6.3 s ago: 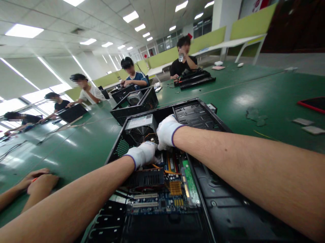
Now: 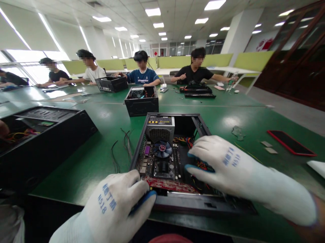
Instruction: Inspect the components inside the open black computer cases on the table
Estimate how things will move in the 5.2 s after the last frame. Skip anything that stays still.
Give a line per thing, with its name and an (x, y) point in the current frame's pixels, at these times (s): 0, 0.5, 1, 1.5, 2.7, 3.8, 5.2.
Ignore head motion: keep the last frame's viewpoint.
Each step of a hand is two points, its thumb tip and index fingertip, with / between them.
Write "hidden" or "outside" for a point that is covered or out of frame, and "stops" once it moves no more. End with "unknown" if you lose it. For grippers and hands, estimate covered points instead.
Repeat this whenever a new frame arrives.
CPU cooler fan with red label: (162, 148) (159, 149) (179, 139) (182, 130) hidden hidden hidden
left hand: (151, 194)/(147, 197) (151, 191)/(146, 198) (151, 190)/(145, 198) (151, 190)/(145, 198) (166, 154)/(166, 147) (165, 155)/(167, 149) (164, 156)/(165, 150)
right hand: (184, 165)/(187, 156) (170, 157)/(170, 155) (189, 148)/(186, 147) (182, 132)/(183, 132) (187, 131)/(187, 129) stops

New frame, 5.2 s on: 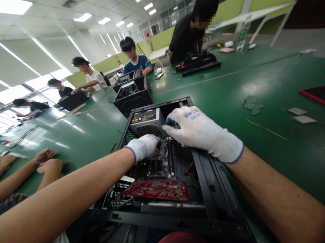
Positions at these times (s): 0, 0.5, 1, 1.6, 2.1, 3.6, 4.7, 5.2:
black computer case with red graphics card: (164, 169) (164, 169) (164, 169) (164, 169) (164, 169) (94, 152) hidden hidden
black computer case with dark motherboard: (128, 79) (128, 79) (128, 79) (128, 79) (128, 79) (128, 79) (130, 90) (135, 96)
left hand: (158, 152)/(160, 146) (159, 152)/(160, 145) (157, 151)/(160, 145) (157, 155)/(160, 145) (157, 159)/(159, 144) (88, 158)/(92, 159) unknown

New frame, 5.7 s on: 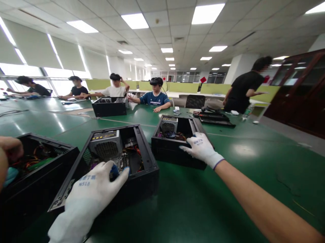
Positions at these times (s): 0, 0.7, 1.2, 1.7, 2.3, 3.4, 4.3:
black computer case with red graphics card: (111, 167) (108, 165) (107, 164) (70, 152) (48, 164) stops
black computer case with dark motherboard: (179, 140) (208, 186) (214, 195) (214, 195) (213, 193) (206, 189) (209, 183)
right hand: (181, 147)/(190, 145) outside/(261, 233) outside outside outside outside outside

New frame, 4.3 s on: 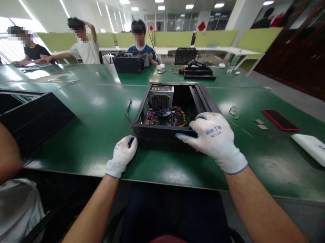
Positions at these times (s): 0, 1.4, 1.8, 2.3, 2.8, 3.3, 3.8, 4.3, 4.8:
black computer case with dark motherboard: (174, 116) (172, 117) (173, 115) (174, 120) (176, 120) (177, 119) (176, 114) (178, 110) (177, 114)
left hand: (136, 139)/(136, 140) (137, 138)/(136, 141) (137, 138)/(136, 140) (133, 144)/(134, 145) (134, 143)/(135, 145) (134, 140)/(134, 142) (123, 122)/(123, 120) (155, 108)/(155, 93) (159, 118)/(160, 107)
right hand: (179, 136)/(194, 130) (178, 136)/(191, 129) (179, 136)/(191, 129) (182, 135)/(192, 131) (185, 127)/(190, 129) (184, 125)/(191, 129) (182, 129)/(192, 130) (184, 133)/(193, 131) (186, 135)/(192, 134)

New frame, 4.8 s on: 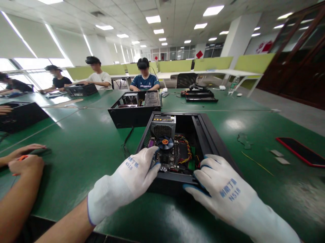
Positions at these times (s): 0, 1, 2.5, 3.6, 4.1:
black computer case with dark motherboard: (179, 154) (179, 165) (181, 166) stops
CPU cooler fan with yellow-orange label: (165, 142) (165, 142) (165, 148) (188, 139) (190, 140)
left hand: (158, 165)/(159, 149) (156, 177)/(154, 159) (158, 171)/(156, 154) (166, 157)/(168, 150) (168, 153)/(169, 148)
right hand: (189, 186)/(197, 182) (197, 209)/(202, 190) (168, 162)/(159, 141) (183, 149)/(185, 130) (183, 150)/(185, 130)

